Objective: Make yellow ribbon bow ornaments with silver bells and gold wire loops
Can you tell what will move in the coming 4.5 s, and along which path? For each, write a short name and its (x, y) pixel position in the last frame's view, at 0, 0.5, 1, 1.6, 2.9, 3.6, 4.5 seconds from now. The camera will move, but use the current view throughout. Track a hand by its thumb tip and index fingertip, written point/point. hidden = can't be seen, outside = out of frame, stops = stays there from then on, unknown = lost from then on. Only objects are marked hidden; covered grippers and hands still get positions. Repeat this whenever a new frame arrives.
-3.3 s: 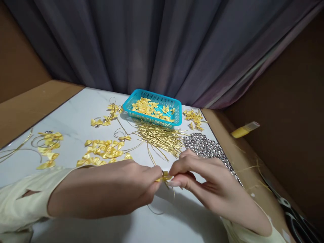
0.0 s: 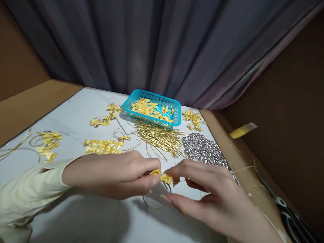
yellow ribbon bow with silver bell and gold wire loop: (163, 178) (158, 184) (159, 186) (160, 175) (162, 179) (167, 179) (174, 182)
left hand: (165, 178)/(159, 184) (173, 185)/(157, 188) (178, 187)/(162, 193) (173, 175)/(163, 182) (166, 185)/(158, 197) (178, 184)/(180, 181) (180, 179)/(185, 186)
right hand: (185, 191)/(181, 179) (183, 193)/(178, 201) (183, 189)/(179, 197) (189, 176)/(177, 179) (185, 183)/(185, 187) (189, 186)/(191, 187) (196, 192)/(196, 189)

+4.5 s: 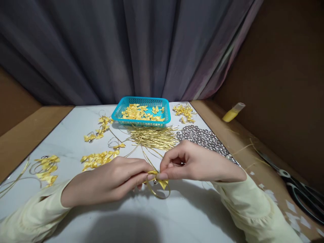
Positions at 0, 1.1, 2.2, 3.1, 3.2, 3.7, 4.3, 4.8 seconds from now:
yellow ribbon bow with silver bell and gold wire loop: (156, 178) (155, 188) (153, 165) (152, 158) (153, 157) (155, 157) (155, 157) (157, 159)
left hand: (162, 175)/(169, 180) (176, 183)/(161, 196) (171, 161)/(162, 173) (167, 155)/(162, 175) (167, 155)/(160, 175) (170, 155)/(159, 172) stops
right hand: (174, 183)/(179, 180) (174, 190)/(177, 189) (183, 144)/(170, 141) (187, 163)/(173, 156) (190, 164)/(176, 154) (184, 166)/(176, 164) (184, 167)/(175, 164) (188, 170)/(178, 165)

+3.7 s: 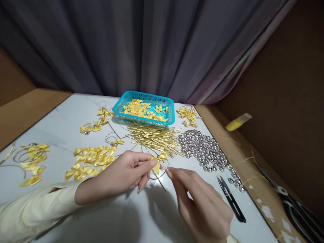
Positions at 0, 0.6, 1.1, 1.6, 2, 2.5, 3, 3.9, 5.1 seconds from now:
left hand: (175, 161)/(162, 179) (173, 161)/(159, 181) (174, 160)/(160, 179) (175, 162)/(164, 180) (175, 163)/(164, 180) (174, 163)/(162, 181) (174, 162)/(160, 180) (172, 166)/(159, 186) (172, 163)/(158, 189)
right hand: (192, 176)/(185, 174) (192, 177)/(183, 173) (195, 181)/(184, 174) (198, 182)/(185, 174) (199, 184)/(183, 173) (200, 183)/(183, 173) (197, 183)/(183, 172) (187, 179)/(178, 176) (183, 178)/(178, 173)

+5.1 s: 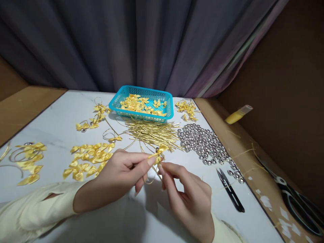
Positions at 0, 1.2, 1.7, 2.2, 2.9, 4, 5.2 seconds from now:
yellow ribbon bow with silver bell and gold wire loop: (159, 155) (158, 157) (158, 157) (156, 158) (154, 155) (153, 155) (157, 164)
left hand: (168, 158)/(154, 185) (171, 158)/(153, 187) (171, 163)/(154, 191) (170, 163)/(152, 189) (170, 159)/(153, 198) (169, 158)/(148, 200) (172, 171)/(147, 231)
right hand: (181, 173)/(174, 168) (185, 177)/(172, 166) (186, 178)/(171, 166) (183, 177)/(170, 167) (180, 173)/(172, 173) (178, 172)/(168, 168) (182, 173)/(172, 176)

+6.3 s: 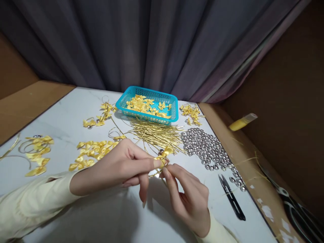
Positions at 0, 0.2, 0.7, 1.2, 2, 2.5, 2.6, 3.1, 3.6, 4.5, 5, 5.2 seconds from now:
yellow ribbon bow with silver bell and gold wire loop: (164, 156) (164, 156) (166, 157) (170, 158) (170, 161) (168, 162) (167, 161) (167, 159) (166, 157) (164, 156) (166, 162) (166, 163)
left hand: (178, 161)/(166, 196) (180, 161)/(167, 191) (182, 159)/(174, 180) (185, 161)/(184, 186) (181, 166)/(182, 188) (176, 157)/(154, 192) (175, 157)/(160, 189) (177, 172)/(168, 179) (177, 161)/(169, 165) (177, 158)/(174, 165) (180, 162)/(176, 172) (181, 163)/(180, 175)
right hand: (185, 174)/(177, 173) (185, 174)/(178, 176) (184, 175)/(177, 175) (186, 177)/(178, 178) (188, 176)/(178, 171) (189, 175)/(180, 179) (188, 174)/(180, 180) (188, 172)/(181, 177) (186, 172)/(180, 177) (185, 168)/(180, 170) (185, 168)/(182, 173) (186, 167)/(183, 173)

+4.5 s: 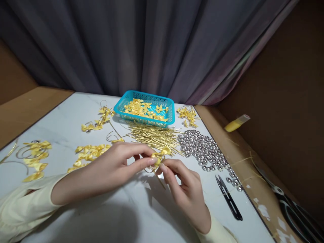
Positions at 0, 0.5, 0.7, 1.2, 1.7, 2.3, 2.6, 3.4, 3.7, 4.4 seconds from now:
yellow ribbon bow with silver bell and gold wire loop: (160, 157) (161, 163) (162, 164) (163, 161) (163, 157) (161, 156) (161, 156) (162, 159) stops
left hand: (171, 159)/(170, 166) (174, 163)/(171, 172) (175, 164)/(174, 175) (177, 165)/(170, 175) (175, 161)/(177, 156) (175, 155)/(174, 163) (173, 156)/(173, 162) (175, 159)/(173, 167) (175, 156)/(175, 167) (173, 157)/(177, 162)
right hand: (180, 168)/(175, 171) (180, 169)/(177, 174) (181, 168)/(178, 173) (185, 166)/(180, 172) (184, 167)/(180, 169) (179, 166)/(176, 165) (182, 162)/(183, 169) (181, 166)/(180, 170) (181, 167)/(181, 171) (181, 166)/(178, 171)

